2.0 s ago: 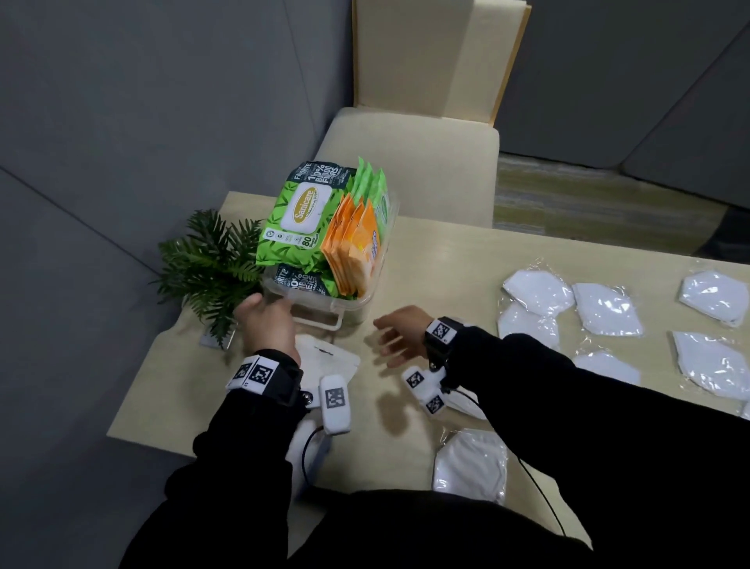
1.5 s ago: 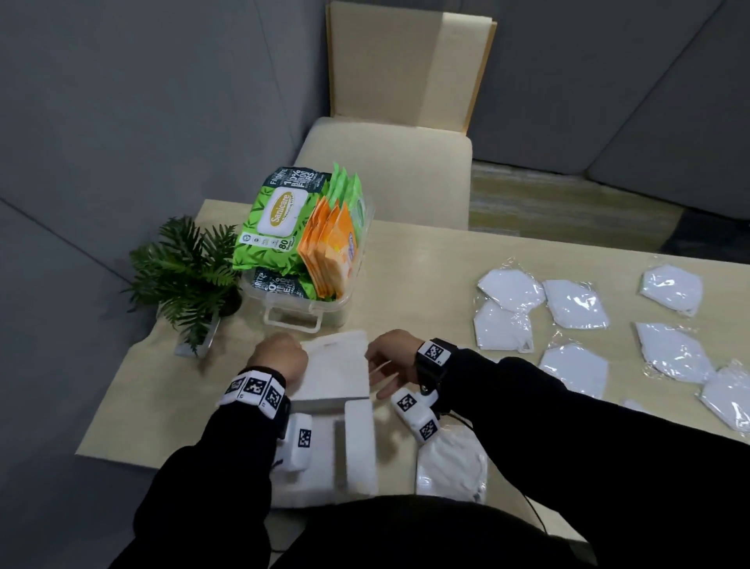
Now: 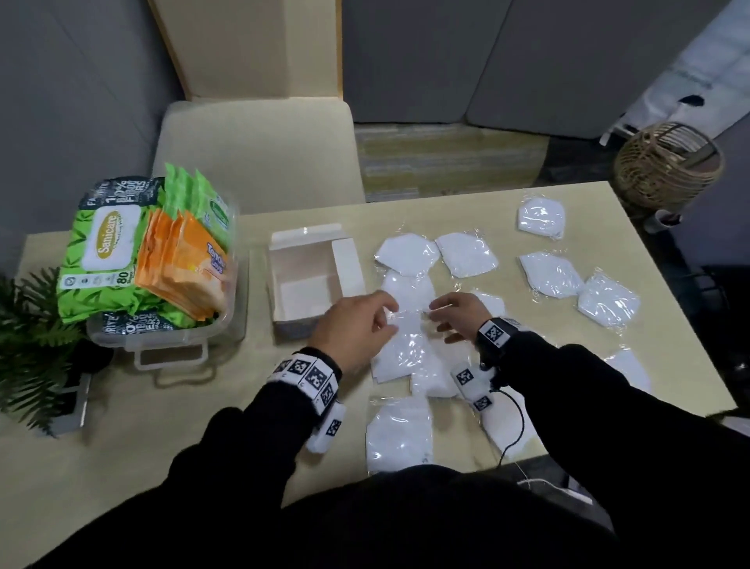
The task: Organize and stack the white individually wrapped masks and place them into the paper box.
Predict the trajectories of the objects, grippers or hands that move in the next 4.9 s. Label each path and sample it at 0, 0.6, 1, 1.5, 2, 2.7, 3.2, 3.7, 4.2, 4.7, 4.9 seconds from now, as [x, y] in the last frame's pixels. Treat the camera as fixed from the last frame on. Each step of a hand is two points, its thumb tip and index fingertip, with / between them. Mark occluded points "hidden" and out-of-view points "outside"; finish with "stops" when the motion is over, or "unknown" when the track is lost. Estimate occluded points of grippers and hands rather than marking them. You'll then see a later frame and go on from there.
white wrapped mask: [400, 435] [387, 422] [451, 337] [488, 321] [490, 313] [495, 312] [502, 307] [511, 318] [505, 322] [509, 316] [505, 311]
white wrapped mask: [400, 348] [400, 348] [400, 348] [416, 337] [456, 303] [491, 299] hidden hidden hidden hidden hidden
white wrapped mask: [437, 368] [437, 368] [437, 368] [437, 368] [437, 368] [437, 368] [437, 368] [440, 367] [442, 375] [439, 341] [443, 310]
left hand: [392, 325]/[394, 311] [397, 404]/[394, 387] [461, 322]/[451, 312] [414, 353]/[388, 307] [431, 289]/[437, 288] [460, 270]/[466, 267] [466, 308]/[460, 303] [450, 354]/[448, 338] [449, 372]/[448, 333] [458, 327]/[462, 307] [468, 290]/[466, 275]
right hand: [431, 316]/[432, 312] [495, 343]/[495, 342] [491, 317]/[487, 322] [526, 317]/[520, 318] [535, 312]/[526, 313] [539, 302]/[524, 307] [540, 311]/[535, 306] [547, 320]/[541, 315] [543, 322]/[535, 317] [548, 316]/[540, 308] [546, 310]/[538, 301]

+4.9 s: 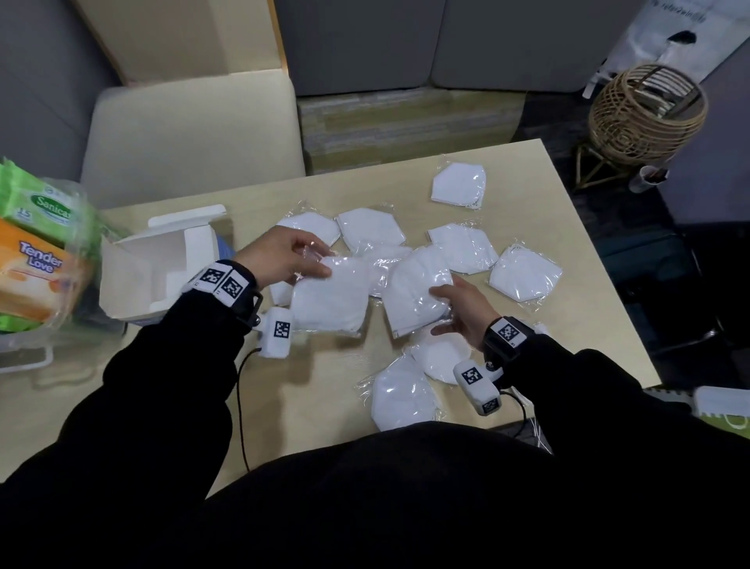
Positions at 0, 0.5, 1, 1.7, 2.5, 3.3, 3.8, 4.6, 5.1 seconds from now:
white wrapped mask: [416, 291] [410, 292] [453, 297] [420, 289] [373, 274] [366, 277] [368, 287] [376, 293] [374, 303]
white wrapped mask: [330, 294] [404, 281] hidden hidden hidden hidden hidden hidden hidden
white wrapped mask: [383, 269] [386, 280] [389, 288] [398, 254] hidden hidden hidden hidden hidden
left hand: [329, 274]/[330, 257] [388, 269]/[377, 258] [363, 305]/[359, 278] [384, 272]/[368, 257] [364, 285]/[370, 267] [365, 307]/[350, 264] [370, 308]/[357, 293] [374, 302]/[369, 284] [368, 311]/[357, 283]
right hand: [430, 290]/[427, 280] [417, 292]/[418, 277] [461, 297]/[466, 288] [435, 271]/[433, 269] [380, 286]/[378, 261] [384, 307]/[387, 262] [380, 303]/[381, 283] [384, 289]/[384, 289] [386, 297]/[389, 295]

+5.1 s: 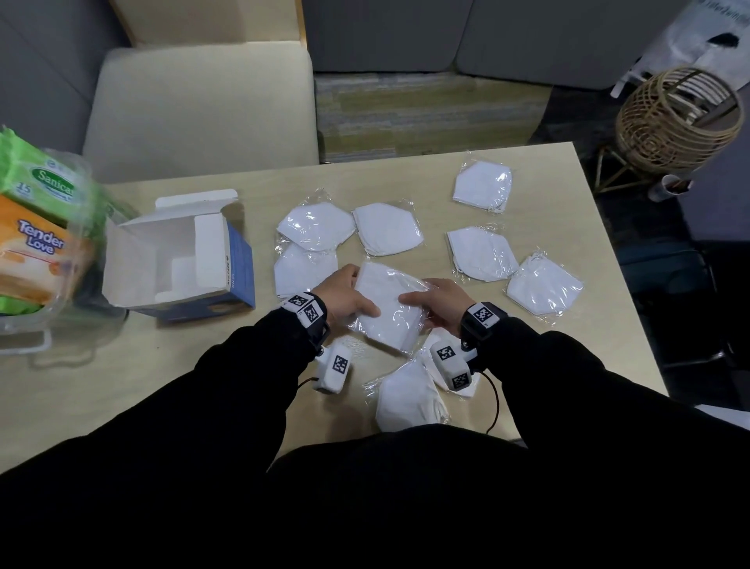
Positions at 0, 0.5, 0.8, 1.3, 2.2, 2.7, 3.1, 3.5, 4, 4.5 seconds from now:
white wrapped mask: [388, 306] [409, 298] [416, 298] [418, 298] [398, 283] [383, 286] [385, 281] [387, 293] [402, 289] [414, 292]
white wrapped mask: [305, 270] [334, 289] [340, 300] [354, 261] hidden hidden hidden hidden hidden hidden
white wrapped mask: [315, 225] [315, 225] [315, 225] [315, 225] [315, 225] [315, 225] [315, 225] [315, 225] [319, 226] [326, 272]
left hand: [381, 315]/[371, 283] [321, 294]/[321, 279] [339, 313]/[305, 262] [342, 249]/[331, 234] [381, 308]/[380, 256] [383, 312]/[368, 272] [388, 306]/[375, 279] [382, 311]/[376, 291] [325, 250]/[319, 232] [321, 285]/[290, 237]
right hand: [401, 302]/[404, 299] [418, 294]/[430, 297] [426, 292]/[442, 286] [430, 296]/[440, 293] [409, 300]/[415, 281] [386, 314]/[394, 274] [388, 311]/[410, 270] [393, 303]/[398, 286] [414, 288]/[422, 292] [425, 292]/[434, 298]

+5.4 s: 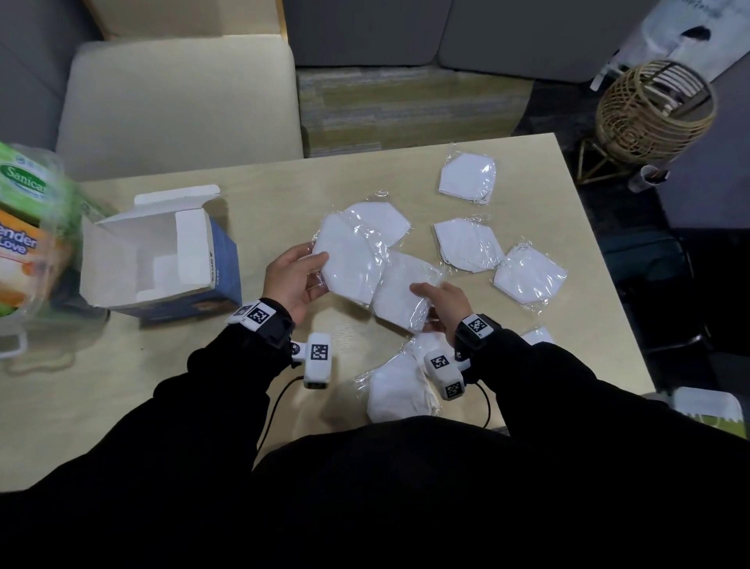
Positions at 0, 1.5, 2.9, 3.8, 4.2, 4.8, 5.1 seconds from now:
white wrapped mask: [405, 292] [363, 278] [368, 275] [200, 227] [122, 238] [104, 260] [116, 267]
left hand: [327, 259]/[320, 249] [368, 305]/[350, 274] [371, 306]/[351, 275] [199, 255]/[170, 230] [152, 275]/[106, 246] [125, 304]/[66, 241] [138, 305]/[73, 240]
right hand: [413, 288]/[422, 294] [368, 314]/[382, 270] [369, 301]/[377, 269] [226, 236]/[182, 202] [146, 214]/[107, 214] [138, 233]/[97, 243] [143, 239]/[101, 248]

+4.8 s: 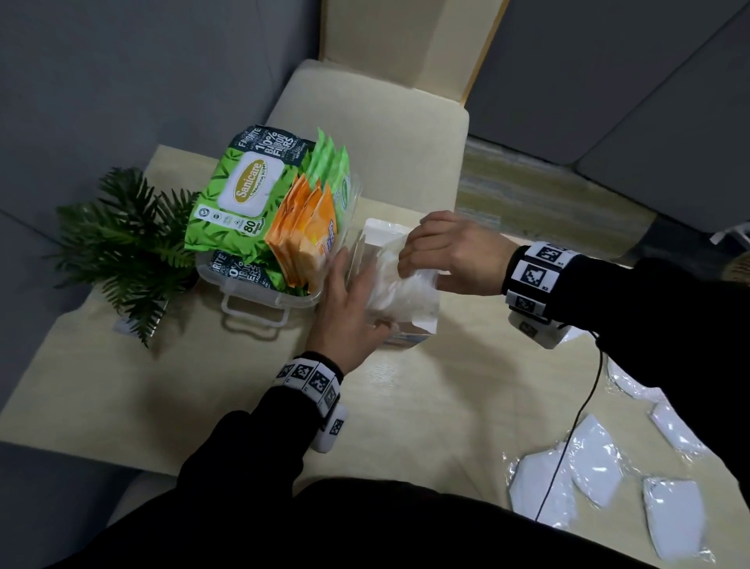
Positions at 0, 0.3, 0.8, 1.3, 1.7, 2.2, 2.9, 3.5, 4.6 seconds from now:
blue and white paper box: [396, 291] [401, 297] [403, 299] [390, 293] [386, 300] [388, 302] [437, 303] [449, 299] [396, 289]
white wrapped mask: [398, 285] [407, 294] [408, 311] [392, 285] [370, 307] [370, 307] [370, 307] [370, 307] hidden
left hand: [388, 324]/[370, 256] [404, 330]/[373, 257] [422, 338]/[391, 261] [400, 308]/[396, 300] [355, 298]/[355, 272] [355, 298]/[333, 263] [402, 279]/[408, 274] [441, 286]/[430, 288] [355, 285]/[354, 263]
right hand: [433, 274]/[406, 272] [437, 281]/[406, 277] [433, 300]/[404, 307] [448, 320]/[416, 292] [447, 314]/[443, 311] [451, 333]/[440, 316] [465, 355]/[464, 343] [467, 350]/[486, 331] [458, 303]/[421, 286]

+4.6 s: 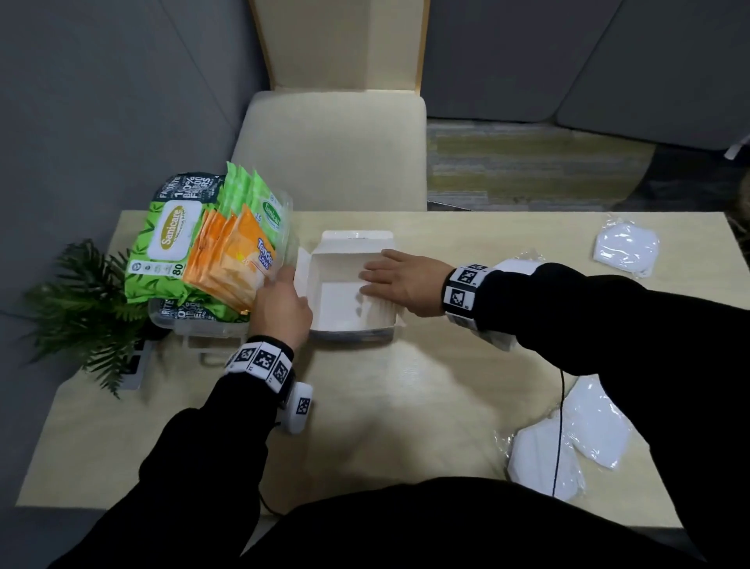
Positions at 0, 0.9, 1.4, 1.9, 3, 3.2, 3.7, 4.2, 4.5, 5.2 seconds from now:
white wrapped mask: [544, 459] [544, 459] [544, 459] [544, 459] [544, 459] [542, 463] [514, 378] [511, 378] [523, 372] [499, 347]
white wrapped mask: [598, 422] [598, 422] [598, 422] [598, 422] [598, 422] [607, 422] [604, 380] [603, 384] [569, 386] [539, 398]
left hand: [298, 299]/[295, 279] [369, 299]/[375, 287] [378, 304]/[382, 290] [348, 286]/[358, 281] [570, 444]/[560, 402] [543, 449]/[554, 403] [508, 356]/[496, 355] [502, 350]/[507, 357] [530, 336]/[527, 352] [489, 336]/[497, 337]
right hand: [410, 293]/[371, 285] [425, 323]/[396, 261] [394, 327]/[395, 261] [397, 325]/[398, 255] [614, 405]/[626, 382] [602, 430]/[613, 384] [613, 376]/[608, 366] [593, 358]/[588, 363] [568, 350]/[551, 357] [582, 374]/[575, 366]

